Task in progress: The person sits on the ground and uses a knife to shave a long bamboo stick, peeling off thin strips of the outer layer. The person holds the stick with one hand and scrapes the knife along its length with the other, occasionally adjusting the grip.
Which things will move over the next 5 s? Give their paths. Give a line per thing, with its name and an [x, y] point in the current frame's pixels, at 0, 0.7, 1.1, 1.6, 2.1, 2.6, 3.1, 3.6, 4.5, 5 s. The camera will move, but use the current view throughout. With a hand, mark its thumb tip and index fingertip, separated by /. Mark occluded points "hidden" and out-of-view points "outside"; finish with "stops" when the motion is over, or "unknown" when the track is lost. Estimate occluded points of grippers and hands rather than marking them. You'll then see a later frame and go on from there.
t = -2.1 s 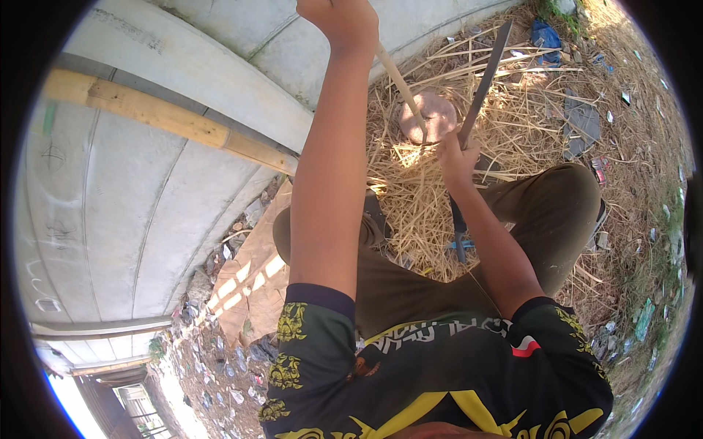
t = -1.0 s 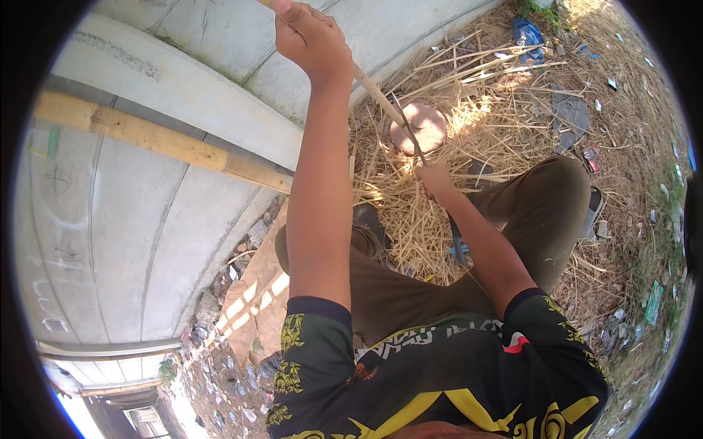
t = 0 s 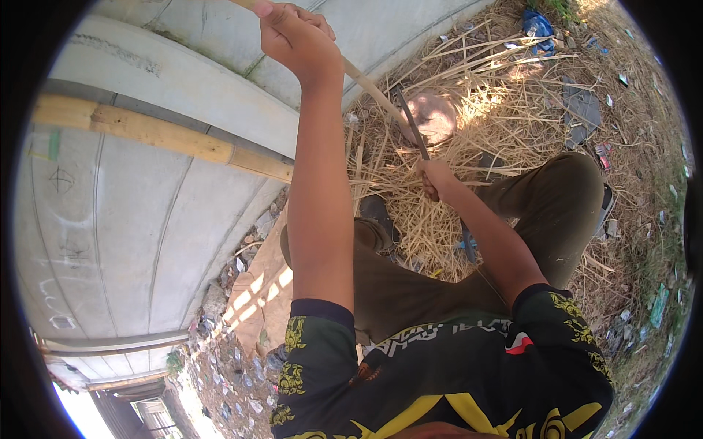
long bamboo strip: [335, 57] [321, 58] [334, 53] [325, 49] [309, 65] [282, 87] [280, 103] [264, 131] [292, 89] [291, 99]
long machete with wooden handle: [415, 132] [425, 74] [412, 102] [424, 147] [440, 154] [386, 126] [393, 140] [403, 145] [415, 144] [396, 132]
left hand: [245, 15]/[287, 30] [242, 16]/[283, 29] [252, 9]/[289, 25] [248, 12]/[288, 28] [212, 50]/[258, 57] [212, 70]/[245, 66] [197, 95]/[219, 86] [189, 137]/[204, 127] [184, 80]/[228, 80] [181, 94]/[226, 91]
right hand: [425, 154]/[428, 161] [423, 127]/[425, 140] [421, 141]/[428, 148] [423, 170]/[427, 179] [442, 186]/[445, 194] [395, 169]/[398, 178] [393, 175]/[398, 183] [400, 182]/[406, 185] [404, 170]/[409, 175] [395, 163]/[402, 167]

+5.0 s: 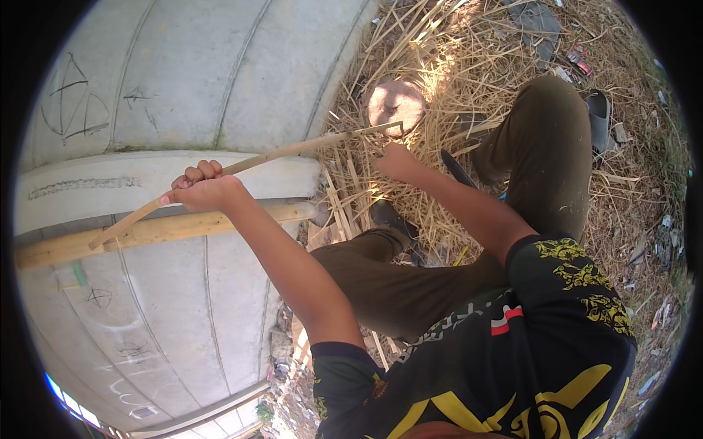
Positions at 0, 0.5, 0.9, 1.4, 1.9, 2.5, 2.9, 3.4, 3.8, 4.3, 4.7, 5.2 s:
long bamboo strip: [244, 166] [246, 162] [242, 167] [248, 173] [257, 255] [283, 254] [275, 260] [237, 281] [279, 252] [469, 169] [475, 183] [482, 186]
long machete with wooden handle: [364, 138] [355, 140] [368, 142] [376, 147] [406, 161] [396, 176] stops
blue utility knife: [503, 195] [503, 195] [503, 195] [503, 195] [503, 195] [503, 195] [501, 199] [446, 140] [442, 37] [500, 50] [497, 54] [513, 69]
left hand: [155, 209]/[189, 187] [155, 206]/[188, 185] [154, 209]/[188, 187] [162, 216]/[195, 194] [181, 288]/[206, 295] [216, 350]/[217, 346] [224, 328]/[221, 326] [228, 316]/[222, 315] [262, 250]/[252, 224] [482, 340]/[471, 302] [447, 304]/[442, 300] [445, 294]/[443, 292]
right hand: [376, 167]/[387, 167] [383, 170]/[390, 169] [390, 165]/[397, 169] [399, 174]/[407, 171] [422, 186]/[435, 186] [490, 204]/[494, 196] [508, 200]/[505, 190] [449, 150]/[452, 141] [391, 45]/[379, 58] [467, 82]/[466, 89] [471, 88]/[471, 95] [494, 85]/[491, 104]

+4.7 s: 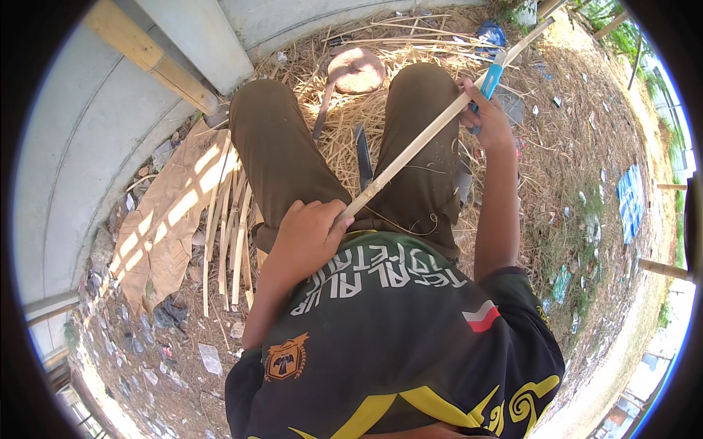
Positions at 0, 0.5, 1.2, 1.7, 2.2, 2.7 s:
long bamboo strip: [434, 130] [433, 137] [458, 91] [449, 106] [425, 151] [431, 189]
blue utility knife: [488, 86] [488, 101] [445, 139] [428, 151] [442, 149] [481, 163]
left hand: [351, 220]/[341, 218] [351, 210]/[343, 212] [406, 163]/[396, 182] [398, 168]/[385, 182] [328, 246]/[315, 256] [278, 292]/[271, 299]
right hand: [468, 82]/[459, 87] [481, 92]/[464, 103] [446, 143]/[456, 146] [429, 159]/[447, 160] [438, 155]/[456, 164] [475, 167]/[481, 180]

